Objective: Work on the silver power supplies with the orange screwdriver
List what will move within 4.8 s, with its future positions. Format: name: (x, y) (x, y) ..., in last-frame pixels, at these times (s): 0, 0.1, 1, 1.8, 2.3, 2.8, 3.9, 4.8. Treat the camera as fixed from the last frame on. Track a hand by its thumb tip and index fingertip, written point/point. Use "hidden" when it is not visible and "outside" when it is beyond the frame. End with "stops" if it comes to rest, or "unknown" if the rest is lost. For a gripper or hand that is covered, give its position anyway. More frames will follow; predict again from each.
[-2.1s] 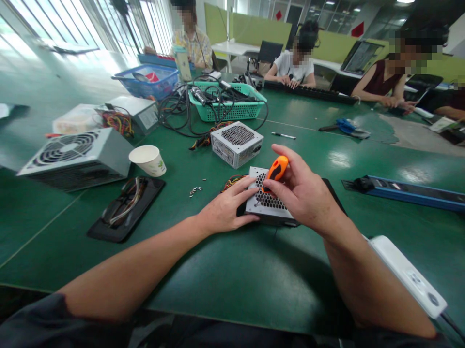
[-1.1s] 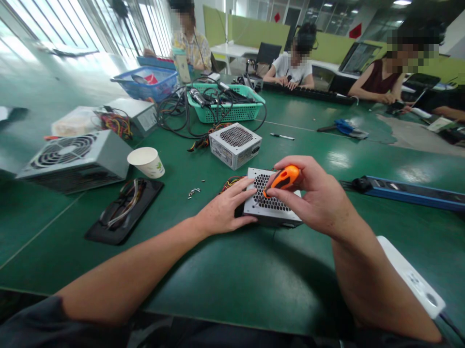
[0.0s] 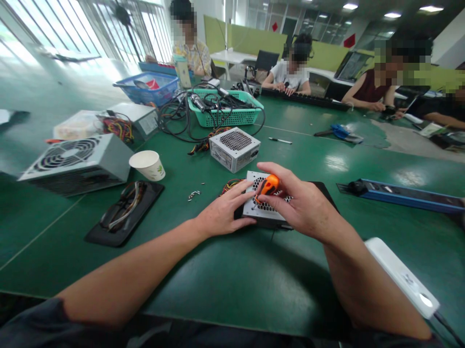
orange and black screwdriver: (266, 188) (266, 188) (275, 182) (266, 188) (295, 170) (308, 171) (315, 197) (322, 194)
right hand: (264, 197)/(255, 165) (264, 197)/(255, 166) (270, 191)/(271, 157) (261, 197)/(258, 174) (284, 180)/(292, 155) (300, 177)/(306, 154) (310, 208)/(302, 197) (314, 205)/(308, 193)

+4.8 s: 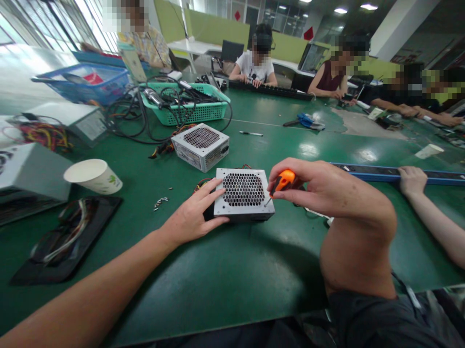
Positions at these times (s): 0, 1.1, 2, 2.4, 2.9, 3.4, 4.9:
orange and black screwdriver: (281, 183) (232, 184) (226, 187) (223, 192) (230, 182) (232, 178) (221, 186)
right hand: (275, 195)/(269, 183) (230, 193)/(221, 165) (226, 194)/(213, 166) (223, 200)/(206, 173) (229, 192)/(217, 157) (230, 189)/(224, 160) (223, 199)/(208, 173)

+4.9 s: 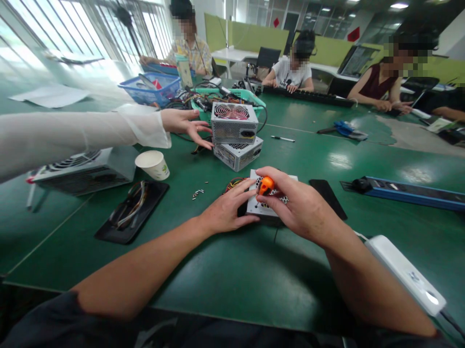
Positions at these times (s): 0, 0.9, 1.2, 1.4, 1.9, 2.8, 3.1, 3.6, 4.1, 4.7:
orange and black screwdriver: (264, 187) (269, 185) (265, 189) (266, 188) (266, 187) (315, 187) (333, 187) (329, 195) (324, 193) (319, 191)

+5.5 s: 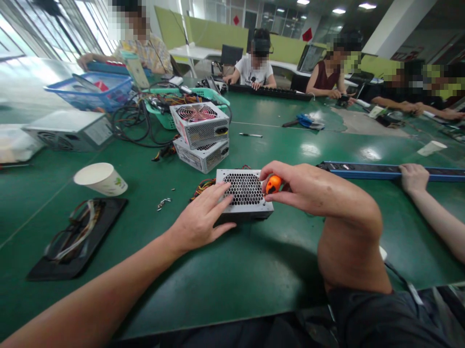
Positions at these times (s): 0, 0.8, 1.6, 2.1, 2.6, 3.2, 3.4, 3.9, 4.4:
orange and black screwdriver: (271, 187) (270, 181) (276, 180) (283, 178) (278, 180) (281, 195) (285, 196) (287, 168) (264, 167)
left hand: (231, 222)/(236, 196) (263, 217)/(255, 200) (262, 216)/(255, 201) (261, 217)/(255, 200) (260, 216)/(255, 200) (261, 216)/(255, 201) (261, 216)/(254, 201) (261, 217)/(254, 200) (255, 218)/(252, 202)
right hand: (266, 197)/(260, 182) (264, 191)/(265, 183) (269, 189)/(270, 180) (275, 187)/(277, 178) (270, 191)/(269, 182) (280, 201)/(273, 198) (284, 201)/(274, 201) (282, 172)/(281, 154) (266, 176)/(260, 170)

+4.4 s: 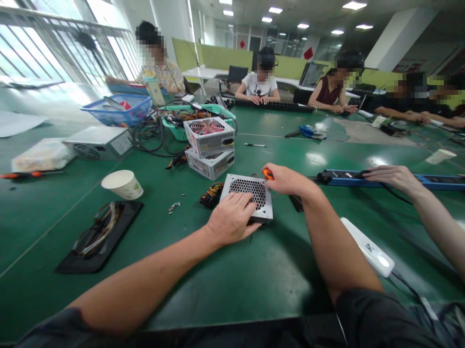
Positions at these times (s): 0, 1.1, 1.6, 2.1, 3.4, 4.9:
orange and black screwdriver: (267, 174) (287, 178) (278, 192) (276, 178) (278, 186) (283, 176)
left hand: (259, 222)/(256, 207) (217, 230)/(227, 182) (232, 226)/(232, 194) (232, 227)/(229, 194) (232, 226)/(232, 193) (230, 223)/(230, 189)
right hand: (269, 183)/(264, 177) (278, 185)/(281, 177) (274, 200)/(270, 195) (268, 183)/(269, 173) (274, 192)/(272, 184) (278, 181)/(277, 172)

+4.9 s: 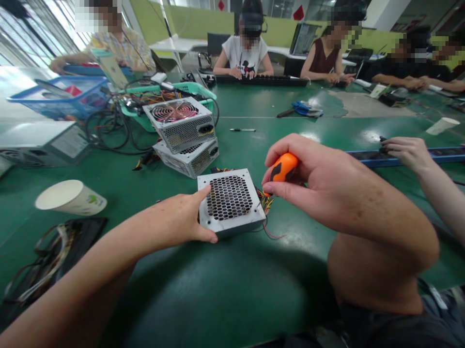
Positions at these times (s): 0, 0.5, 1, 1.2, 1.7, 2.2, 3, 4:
orange and black screwdriver: (277, 176) (272, 159) (256, 151) (238, 170) (216, 192) (213, 218) (242, 177) (259, 189)
left hand: (215, 235)/(214, 190) (216, 239)/(214, 195) (216, 240)/(215, 188) (214, 243)/(214, 193) (210, 244)/(215, 199) (209, 245)/(219, 200) (211, 244)/(215, 196) (212, 242)/(215, 195)
right hand: (269, 185)/(267, 171) (260, 167)/(266, 146) (240, 157)/(246, 136) (223, 177)/(233, 154) (206, 207)/(206, 178) (214, 228)/(195, 221) (234, 191)/(237, 161) (254, 201)/(250, 186)

